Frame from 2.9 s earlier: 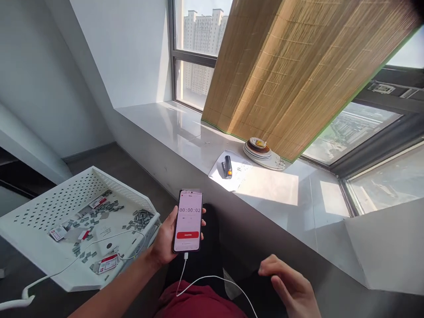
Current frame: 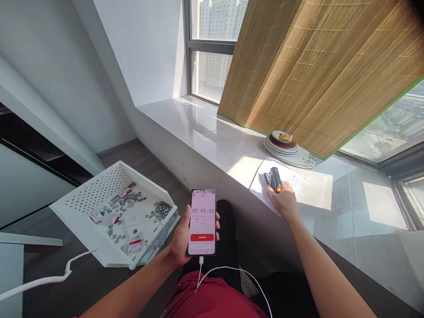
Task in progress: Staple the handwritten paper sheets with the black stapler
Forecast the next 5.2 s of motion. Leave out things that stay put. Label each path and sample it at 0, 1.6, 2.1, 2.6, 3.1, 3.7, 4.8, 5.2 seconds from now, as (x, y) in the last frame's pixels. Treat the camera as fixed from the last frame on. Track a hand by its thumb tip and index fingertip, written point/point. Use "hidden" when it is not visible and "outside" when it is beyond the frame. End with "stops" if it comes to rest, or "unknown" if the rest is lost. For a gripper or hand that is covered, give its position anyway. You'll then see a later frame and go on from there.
smartphone with white cable: (202, 222) hidden hidden (113, 245) hidden hidden hidden hidden
black stapler: (274, 179) (276, 182) (276, 182) (277, 181) (280, 177) (294, 182) (334, 200) (336, 201)
densely handwritten paper sheets: (275, 186) (275, 186) (275, 186) (275, 186) (275, 186) (283, 187) (286, 187) (288, 187)
right hand: (270, 186)/(272, 185) (268, 186)/(271, 186) (268, 186)/(272, 187) (267, 186)/(270, 186) (268, 184)/(269, 183) (282, 190)/(285, 190) (324, 205)/(325, 202) (326, 206)/(327, 203)

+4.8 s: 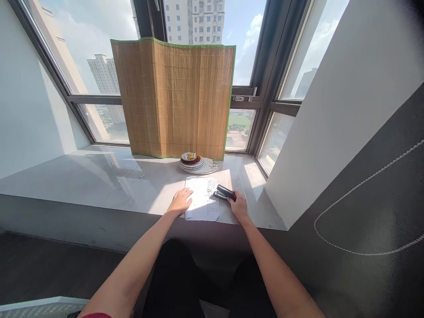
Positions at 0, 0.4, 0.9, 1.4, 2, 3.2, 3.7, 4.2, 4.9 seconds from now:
black stapler: (225, 193) (226, 193) (225, 192) (216, 197) (216, 197) (223, 199) (220, 199) (221, 199) (218, 196)
left hand: (190, 198)/(195, 192) (191, 198)/(195, 192) (190, 198)/(195, 192) (188, 197)/(194, 193) (149, 229)/(154, 228) unknown
right hand: (229, 197)/(229, 194) (230, 198)/(230, 194) (228, 196)/(229, 193) (220, 200)/(226, 199) (220, 201)/(227, 201) (222, 204)/(230, 200) (219, 205)/(229, 200) (221, 204)/(230, 200) (220, 199)/(227, 199)

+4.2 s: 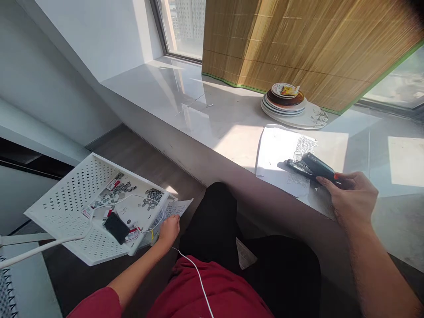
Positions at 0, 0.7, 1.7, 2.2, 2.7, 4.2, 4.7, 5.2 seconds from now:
black stapler: (318, 170) (319, 165) (357, 187) (333, 171) (392, 191) hidden hidden (380, 192)
densely handwritten paper sheets: (285, 161) (285, 161) (327, 194) (327, 195) (329, 189) (325, 191) stops
lightly handwritten paper sheets: (176, 209) hidden (255, 122) stops
right hand: (315, 177)/(334, 178) (322, 171)/(331, 176) (362, 194)/(375, 188) (367, 190)/(345, 175) (391, 190)/(386, 190) unknown

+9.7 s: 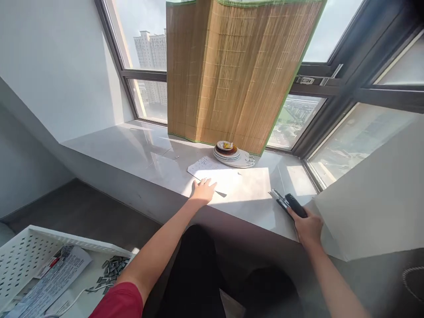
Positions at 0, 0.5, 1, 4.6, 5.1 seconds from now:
black stapler: (292, 206) (292, 204) (293, 203) hidden (240, 191)
lightly handwritten paper sheets: (213, 177) (242, 193) (246, 200) (237, 195) (237, 195)
left hand: (213, 189)/(217, 184) (237, 203)/(239, 207) (240, 202)/(244, 201) (97, 262)/(104, 261) (211, 172)/(210, 174)

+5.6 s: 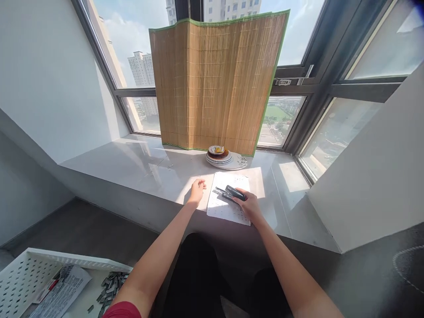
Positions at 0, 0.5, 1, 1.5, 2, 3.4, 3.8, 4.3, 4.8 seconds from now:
black stapler: (233, 193) (233, 192) (234, 193) (234, 194) (234, 193) (236, 192) (254, 192) (253, 194) (245, 194)
left hand: (202, 184)/(205, 182) (219, 184)/(219, 184) (222, 187)/(222, 188) (220, 188)/(222, 186) (221, 190)/(224, 189) (227, 196)/(231, 184) (225, 201)/(225, 191) (224, 199)/(223, 188) (205, 180)/(206, 175)
right hand: (233, 197)/(233, 189) (233, 196)/(233, 189) (234, 196)/(232, 190) (234, 196)/(233, 189) (234, 196)/(233, 189) (236, 194)/(235, 188) (253, 192)/(253, 188) (251, 194)/(252, 189) (243, 196)/(245, 188)

